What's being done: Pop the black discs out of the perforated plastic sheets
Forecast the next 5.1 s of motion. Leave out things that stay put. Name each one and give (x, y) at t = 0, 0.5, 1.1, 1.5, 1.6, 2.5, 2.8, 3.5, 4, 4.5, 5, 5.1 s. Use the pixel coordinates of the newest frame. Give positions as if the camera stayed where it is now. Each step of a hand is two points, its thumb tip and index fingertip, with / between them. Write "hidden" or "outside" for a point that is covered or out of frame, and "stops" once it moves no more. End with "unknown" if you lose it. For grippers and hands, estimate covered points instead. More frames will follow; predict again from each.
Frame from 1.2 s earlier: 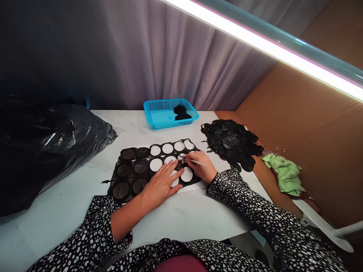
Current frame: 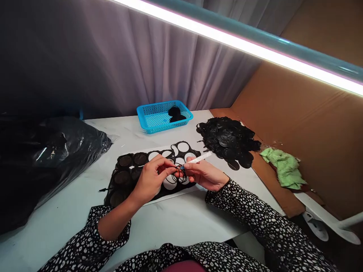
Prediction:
black perforated plastic sheet: (149, 174) (149, 174) (149, 174) (149, 174) (149, 174) (154, 175) (154, 175) (154, 175) (155, 176) (154, 177) stops
slim silver picking tool: (199, 159) (199, 160) (197, 163) (199, 163) (199, 163) (201, 179) (201, 181) (221, 146) (187, 182) (186, 191) (213, 145) (212, 146)
left hand: (176, 167)/(176, 168) (176, 169)/(177, 171) (176, 170)/(176, 173) (175, 170)/(175, 172) (175, 169)/(175, 173) (180, 208)/(185, 188) unknown
right hand: (185, 165)/(190, 167) (185, 168)/(191, 170) (184, 171)/(190, 174) (186, 172)/(190, 174) (186, 171)/(191, 174) (186, 185)/(192, 188) (186, 186)/(192, 190) (209, 146)/(208, 149) (173, 191)/(178, 193) (172, 194)/(172, 197) (201, 146)/(201, 148) (196, 148)/(198, 151)

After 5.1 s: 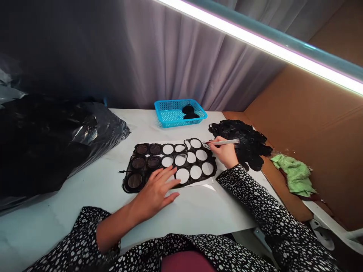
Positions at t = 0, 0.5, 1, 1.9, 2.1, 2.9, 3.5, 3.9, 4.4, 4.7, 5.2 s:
black perforated plastic sheet: (168, 165) (168, 165) (168, 164) (171, 167) (169, 165) (177, 163) (183, 161) (181, 162) (181, 163) stops
slim silver picking tool: (225, 142) (194, 159) (190, 171) (226, 139) (226, 141) (220, 141) (215, 140) (208, 145) (207, 147) (201, 153) (213, 133)
bunch of thin black rings: hidden hidden hidden (207, 137) (218, 142) (241, 137) hidden hidden hidden hidden hidden
left hand: (176, 192)/(180, 178) (177, 183)/(179, 168) (176, 183)/(178, 169) (167, 160)/(168, 145) (162, 156)/(162, 142) (224, 163)/(230, 160) (175, 187)/(185, 183) (173, 184)/(173, 191) (190, 166)/(193, 153) (189, 167)/(191, 154) (183, 163)/(180, 152)
right hand: (209, 143)/(211, 146) (182, 165)/(188, 166) (180, 168)/(179, 169) (212, 134)/(215, 133) (224, 139)/(225, 136) (246, 131)/(248, 131) (201, 144)/(205, 146) (197, 149)/(199, 151) (195, 151)/(198, 153) (199, 145)/(196, 146) (200, 137)/(202, 140)

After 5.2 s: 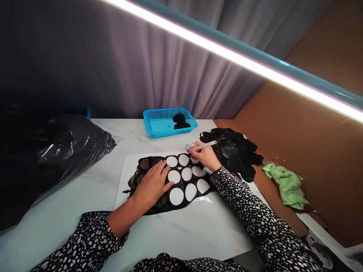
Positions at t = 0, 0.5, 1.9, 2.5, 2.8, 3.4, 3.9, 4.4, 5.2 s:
slim silver picking tool: (204, 146) (184, 159) (190, 175) (186, 191) (200, 156) (195, 198) (193, 206) (195, 205) (223, 163)
left hand: (173, 180)/(171, 167) (170, 184)/(170, 169) (170, 202)/(172, 186) (170, 204)/(175, 191) (169, 204)/(175, 193) (169, 223)/(175, 206) (169, 225)/(176, 207) stops
right hand: (191, 151)/(193, 154) (173, 167)/(176, 168) (176, 180)/(183, 182) (174, 185)/(173, 186) (194, 155)/(192, 155) (179, 204)/(186, 208) (179, 206)/(181, 211) (178, 207)/(181, 211) (212, 161)/(211, 163)

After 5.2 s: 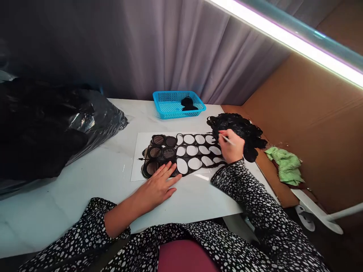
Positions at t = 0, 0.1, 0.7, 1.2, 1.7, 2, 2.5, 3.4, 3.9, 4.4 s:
slim silver picking tool: (227, 141) (237, 139) (213, 135) (217, 147) (216, 150) (214, 156) (204, 167) (219, 134) (204, 97) (191, 95)
bunch of thin black rings: hidden hidden (192, 143) (189, 133) (189, 134) (187, 139) (188, 143) (187, 140) (184, 108) (184, 104)
left hand: (174, 189)/(182, 177) (177, 183)/(183, 169) (192, 148)/(203, 134) (188, 130)/(193, 114) (187, 127)/(191, 110) (188, 127)/(195, 113) (200, 156)/(202, 104) (194, 150)/(195, 122) (177, 140)/(178, 129) (179, 173)/(187, 154)
right hand: (217, 138)/(216, 141) (214, 138)/(218, 142) (198, 140)/(202, 143) (196, 152)/(202, 154) (197, 157)/(201, 159) (191, 165)/(196, 166) (192, 148)/(188, 152) (211, 136)/(213, 141) (188, 107)/(194, 106) (183, 100)/(185, 100)

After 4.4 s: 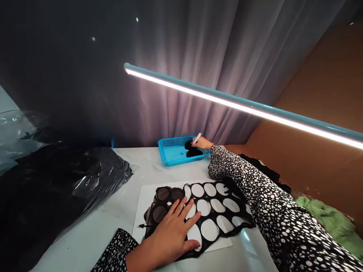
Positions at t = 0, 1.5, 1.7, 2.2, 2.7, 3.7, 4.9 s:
black perforated plastic sheet: (199, 214) (196, 210) (200, 209) (207, 200) (210, 204) (202, 207) (202, 208)
slim silver picking tool: (197, 139) (228, 187) (230, 179) (234, 173) (269, 162) (203, 180) (205, 179)
left hand: (196, 245)/(202, 212) (234, 245)/(239, 248) (243, 232)/(249, 236) (227, 221)/(234, 205) (193, 207)/(192, 188) (195, 215)/(196, 202) (195, 218)/(197, 204)
right hand: (190, 144)/(191, 144) (227, 180)/(227, 181) (232, 174)/(229, 174) (238, 170)/(235, 170) (250, 156)/(250, 161) (192, 188)/(195, 189) (193, 186)/(197, 186)

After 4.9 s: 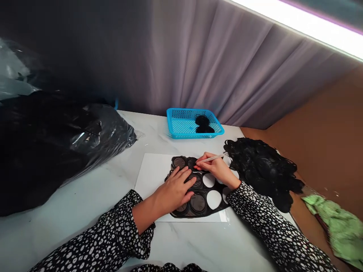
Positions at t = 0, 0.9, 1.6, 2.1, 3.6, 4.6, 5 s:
slim silver picking tool: (211, 159) (197, 182) (217, 181) (213, 177) (252, 173) (219, 202) (219, 213)
left hand: (192, 192)/(196, 180) (190, 191)/(194, 182) (193, 206)/(192, 187) (191, 209)/(193, 189) (190, 211)/(196, 196) (187, 226)/(197, 213) (184, 225)/(197, 214)
right hand: (196, 163)/(200, 164) (193, 172)/(191, 173) (202, 180)/(203, 184) (198, 183)/(202, 187) (234, 166)/(233, 169) (203, 207)/(210, 213) (215, 197)/(210, 198)

